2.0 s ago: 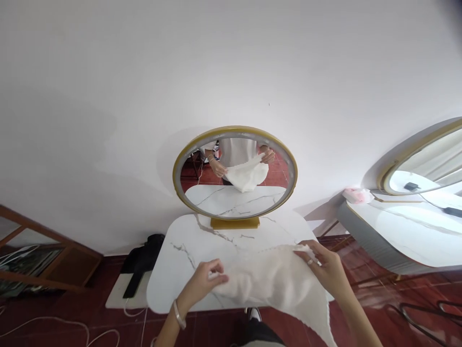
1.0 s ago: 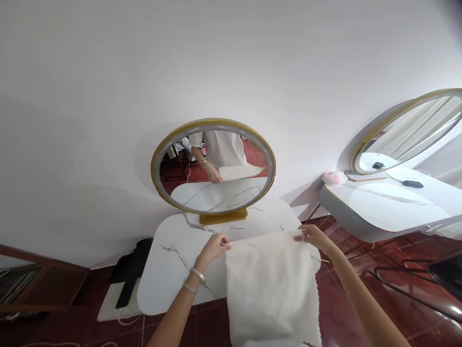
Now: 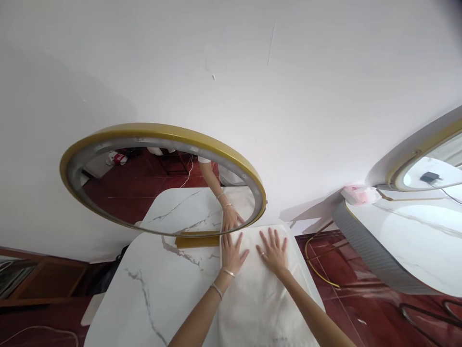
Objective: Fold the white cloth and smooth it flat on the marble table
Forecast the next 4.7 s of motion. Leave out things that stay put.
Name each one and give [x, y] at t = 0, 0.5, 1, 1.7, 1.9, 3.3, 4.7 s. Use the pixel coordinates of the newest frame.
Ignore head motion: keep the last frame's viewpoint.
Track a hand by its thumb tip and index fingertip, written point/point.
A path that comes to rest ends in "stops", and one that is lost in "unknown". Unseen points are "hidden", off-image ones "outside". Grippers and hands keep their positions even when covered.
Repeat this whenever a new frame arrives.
white cloth: [260, 289] [260, 269] [262, 267] [267, 277] [265, 261] [247, 305] [157, 272]
left hand: [246, 248]/[241, 232] [245, 239]/[243, 230] [248, 238]/[246, 228] [253, 303]/[255, 282] [256, 271]/[257, 253] [232, 268]/[227, 250] [157, 236]/[158, 227]
right hand: [259, 245]/[261, 232] [261, 234]/[265, 222] [267, 235]/[268, 222] [280, 294]/[285, 271] [277, 261]/[282, 243] [255, 281]/[260, 261] [165, 238]/[173, 229]

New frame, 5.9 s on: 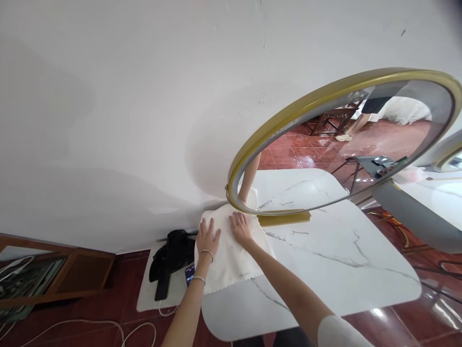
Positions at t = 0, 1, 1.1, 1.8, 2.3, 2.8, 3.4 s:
white cloth: [228, 251] [282, 270] [285, 270] [423, 271] [394, 137] [390, 136] [373, 148]
left hand: [218, 230]/[212, 219] [268, 276]/[269, 258] [271, 274]/[272, 257] [396, 288]/[433, 286] [380, 50]/[360, 21] [396, 88]/[407, 59] [375, 86]/[382, 68]
right hand: [232, 223]/[229, 216] [281, 288]/[283, 270] [285, 287]/[287, 269] unknown

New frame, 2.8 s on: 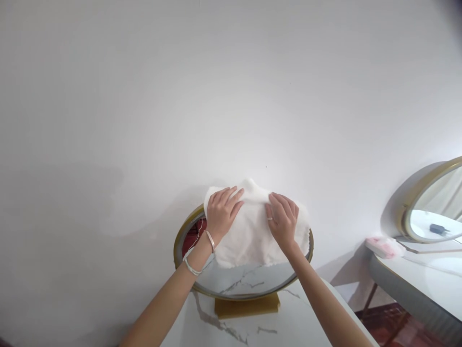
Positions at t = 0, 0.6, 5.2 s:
white cloth: [253, 227] [242, 234] [265, 229]
left hand: [242, 203]/[244, 191] [230, 203]/[233, 195] [254, 229]/[250, 214]
right hand: [269, 208]/[268, 199] [237, 205]/[237, 192] unknown

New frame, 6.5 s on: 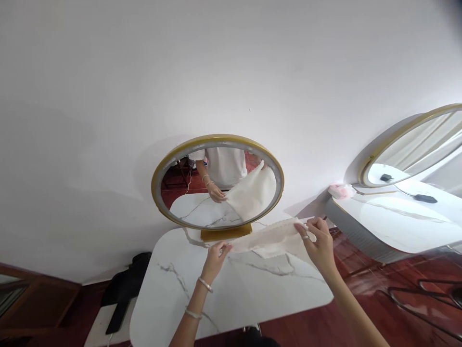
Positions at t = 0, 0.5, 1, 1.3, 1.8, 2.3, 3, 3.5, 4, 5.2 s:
white cloth: [269, 239] [255, 294] outside [291, 304] [287, 269] [278, 251] [280, 260] [282, 250] [284, 251] [226, 288]
left hand: [229, 243]/[230, 250] [201, 266]/[203, 268] outside [239, 253]/[249, 260] [253, 250]/[256, 237] [260, 221]/[253, 220] [267, 236]/[262, 226] [278, 255]/[273, 239] [278, 257]/[274, 241] [216, 284]/[212, 264]
right hand: [298, 226]/[300, 233] [310, 280]/[311, 277] outside [322, 250]/[318, 238] [292, 226]/[293, 218] [270, 224]/[270, 216] [272, 230]/[272, 220] [287, 242]/[287, 230] [288, 249]/[287, 233] [221, 270]/[225, 252]

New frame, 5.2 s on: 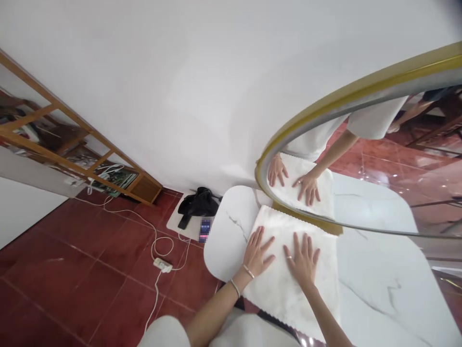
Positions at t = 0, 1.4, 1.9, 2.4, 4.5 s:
white cloth: [292, 270] [256, 213] [238, 211] [246, 212] outside
left hand: [280, 259]/[281, 239] [246, 207]/[244, 194] [235, 234]/[235, 216] [236, 212]/[237, 199] outside
right hand: [288, 248]/[297, 234] [254, 196]/[265, 189] unknown

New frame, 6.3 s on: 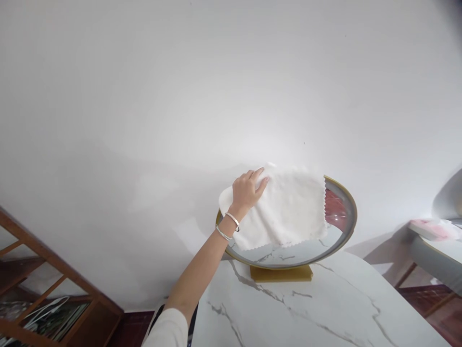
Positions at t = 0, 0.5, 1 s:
white cloth: [278, 207] [296, 204] [301, 208]
left hand: [266, 178]/[263, 169] [316, 174]/[303, 169] [315, 169]/[304, 169]

